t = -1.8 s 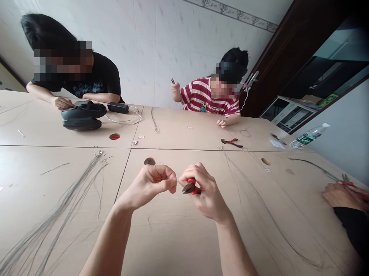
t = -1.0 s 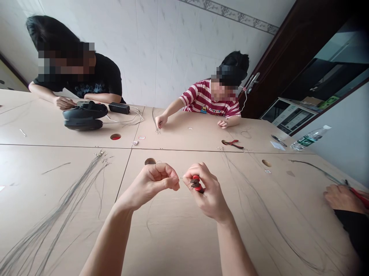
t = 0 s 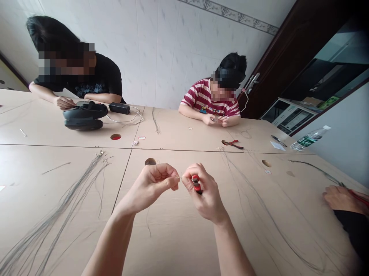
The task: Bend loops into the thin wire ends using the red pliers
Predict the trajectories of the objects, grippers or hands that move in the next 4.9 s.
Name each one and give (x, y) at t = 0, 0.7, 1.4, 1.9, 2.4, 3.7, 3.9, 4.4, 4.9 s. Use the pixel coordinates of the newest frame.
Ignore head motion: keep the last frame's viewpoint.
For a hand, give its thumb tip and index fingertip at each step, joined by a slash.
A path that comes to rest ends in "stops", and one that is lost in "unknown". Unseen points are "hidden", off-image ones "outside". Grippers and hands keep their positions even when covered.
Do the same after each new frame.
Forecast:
red-handled pliers: (197, 184) (198, 183) (199, 182) (196, 183) (199, 183) (197, 180) (198, 180) (196, 178) (196, 174)
thin wire: (180, 178) (179, 176) (183, 176) (182, 178) (183, 177) (181, 176) (181, 177) (182, 172) (181, 170)
left hand: (177, 178)/(177, 185) (176, 176)/(177, 182) (178, 176)/(180, 178) (178, 177)/(179, 182) (180, 181)/(181, 181) (176, 177)/(177, 181) (176, 177)/(177, 182) (182, 173)/(180, 179) (178, 169)/(179, 174)
right hand: (189, 183)/(187, 185) (188, 181)/(187, 184) (188, 179)/(189, 183) (191, 182)/(189, 185) (189, 179)/(189, 183) (188, 178)/(185, 177) (188, 177)/(182, 170) (185, 175)/(187, 179) (184, 170)/(188, 178)

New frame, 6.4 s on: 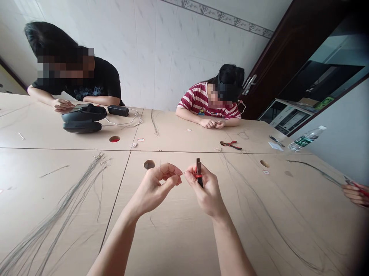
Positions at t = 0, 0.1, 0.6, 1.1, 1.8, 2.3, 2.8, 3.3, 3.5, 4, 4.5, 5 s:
red-handled pliers: (199, 174) (200, 174) (222, 165) (215, 171) (217, 174) (209, 178) (208, 185) (216, 174) (215, 174) (207, 179) (207, 183) (215, 178)
thin wire: (182, 174) (182, 174) (173, 154) (171, 165) (197, 169) (173, 170) (176, 178) (197, 169) (196, 168) (176, 172) (177, 177) (195, 172)
left hand: (177, 177)/(181, 178) (177, 178)/(181, 178) (121, 151)/(125, 160) (109, 155)/(112, 148) (182, 206)/(204, 250) (116, 147)/(126, 142) (154, 145)/(172, 149) (191, 185)/(200, 229) (200, 221)/(200, 274) (113, 150)/(132, 143) (158, 153)/(176, 155) (199, 189)/(205, 226)
right hand: (186, 172)/(188, 180) (186, 172)/(188, 181) (210, 162)/(210, 168) (203, 168)/(204, 174) (202, 169)/(202, 177) (196, 173)/(197, 181) (194, 179)/(196, 186) (202, 169)/(202, 176) (201, 168)/(200, 175) (194, 173)/(194, 181) (192, 176)/(193, 183) (200, 171)/(201, 177)

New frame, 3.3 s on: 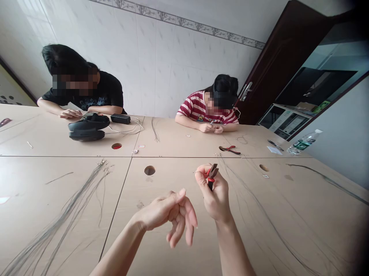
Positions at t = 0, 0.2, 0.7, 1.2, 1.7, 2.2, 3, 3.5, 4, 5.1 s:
red-handled pliers: (211, 177) (210, 177) (203, 182) (202, 186) (210, 181) (206, 182) (200, 188) (199, 188) (199, 187) (195, 180)
thin wire: (194, 173) (193, 172) (174, 176) (175, 180) (192, 175) (174, 177) (170, 179) (182, 181) (182, 179) (179, 177)
left hand: (188, 188)/(196, 229) (196, 220)/(196, 272) (118, 156)/(134, 150) (157, 158)/(174, 160) (195, 192)/(201, 226) (154, 175)/(155, 202) (123, 170)/(144, 155) (175, 177)/(182, 184) (176, 180)/(179, 188) (174, 174)/(176, 185)
right hand: (198, 173)/(199, 180) (197, 172)/(197, 179) (191, 176)/(191, 184) (189, 179)/(190, 186) (196, 175)/(197, 181) (193, 175)/(194, 183) (189, 180)/(190, 188) (186, 179)/(187, 188) (187, 179)/(189, 189) (182, 176)/(183, 185)

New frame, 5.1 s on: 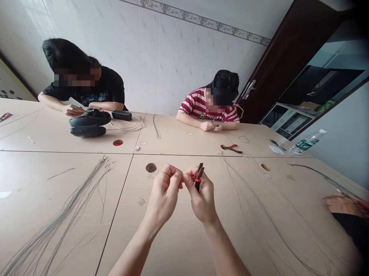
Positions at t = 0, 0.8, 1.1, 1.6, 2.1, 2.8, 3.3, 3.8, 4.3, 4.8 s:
red-handled pliers: (198, 178) (183, 181) (181, 180) (180, 177) (181, 177) (183, 177) (181, 178) stops
thin wire: (182, 175) (170, 174) (171, 174) (173, 170) (175, 171) (177, 172) (175, 172) (174, 173) stops
left hand: (177, 172)/(179, 183) (165, 170)/(167, 175) (168, 171)/(168, 176) (171, 170)/(172, 176) (173, 173)/(172, 178) (175, 175)/(176, 180) (171, 178)/(173, 186) (171, 180)/(167, 186) (170, 180)/(164, 187) (169, 183)/(163, 188)
right hand: (185, 174)/(186, 183) (182, 186)/(180, 185) (181, 186)/(177, 184) (180, 184)/(180, 185) (180, 181)/(182, 186) (179, 179)/(184, 188) (180, 182)/(183, 189) (182, 184)/(186, 188) stops

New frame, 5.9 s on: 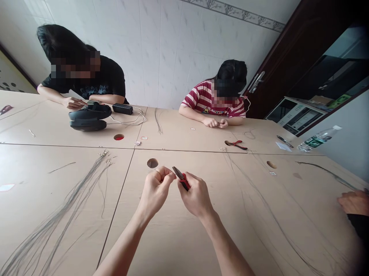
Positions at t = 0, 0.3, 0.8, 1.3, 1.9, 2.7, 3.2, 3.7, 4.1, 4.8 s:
red-handled pliers: (182, 179) (188, 177) (191, 176) (192, 177) (193, 176) (192, 176) (194, 176) (194, 179) (195, 179) (207, 171)
thin wire: (175, 175) (174, 175) (177, 175) (179, 175) (180, 176) (178, 175) (180, 177) (180, 180) (178, 179) (183, 174)
left hand: (172, 174)/(171, 182) (168, 172)/(168, 179) (172, 175)/(172, 181) (178, 176)/(178, 181) (177, 175)/(180, 179) (176, 175)/(177, 180) (178, 181)/(182, 182) (174, 183)/(175, 188) (172, 179)/(176, 170) unknown
right hand: (181, 182)/(183, 189) (179, 177)/(178, 177) (180, 174)/(184, 182) (181, 175)/(183, 182) (182, 175)/(184, 182) (181, 175)/(183, 181) (183, 175)/(185, 182) (182, 177)/(186, 185) (184, 176)/(188, 185) (196, 169)/(198, 176)

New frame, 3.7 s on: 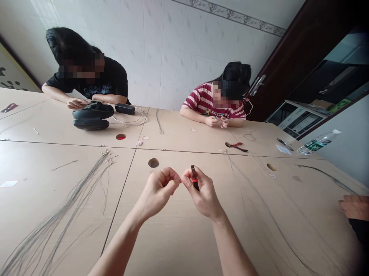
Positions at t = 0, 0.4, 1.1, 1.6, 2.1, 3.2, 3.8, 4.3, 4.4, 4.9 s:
red-handled pliers: (195, 179) (196, 178) (208, 171) (202, 179) (203, 178) (208, 175) (204, 178) (202, 183) stops
thin wire: (181, 179) (179, 178) (185, 174) (178, 180) (176, 180) (192, 174) (179, 176) (177, 180) (183, 180) (186, 179)
left hand: (176, 182)/(176, 187) (174, 178)/(177, 169) unknown
right hand: (183, 176)/(187, 185) (185, 175)/(190, 184) (197, 169)/(199, 175) (191, 177)/(194, 185) (192, 176)/(196, 185) (196, 172)/(198, 180) (192, 175)/(195, 184) (191, 178)/(195, 188) (191, 178)/(194, 187) (190, 176)/(192, 184)

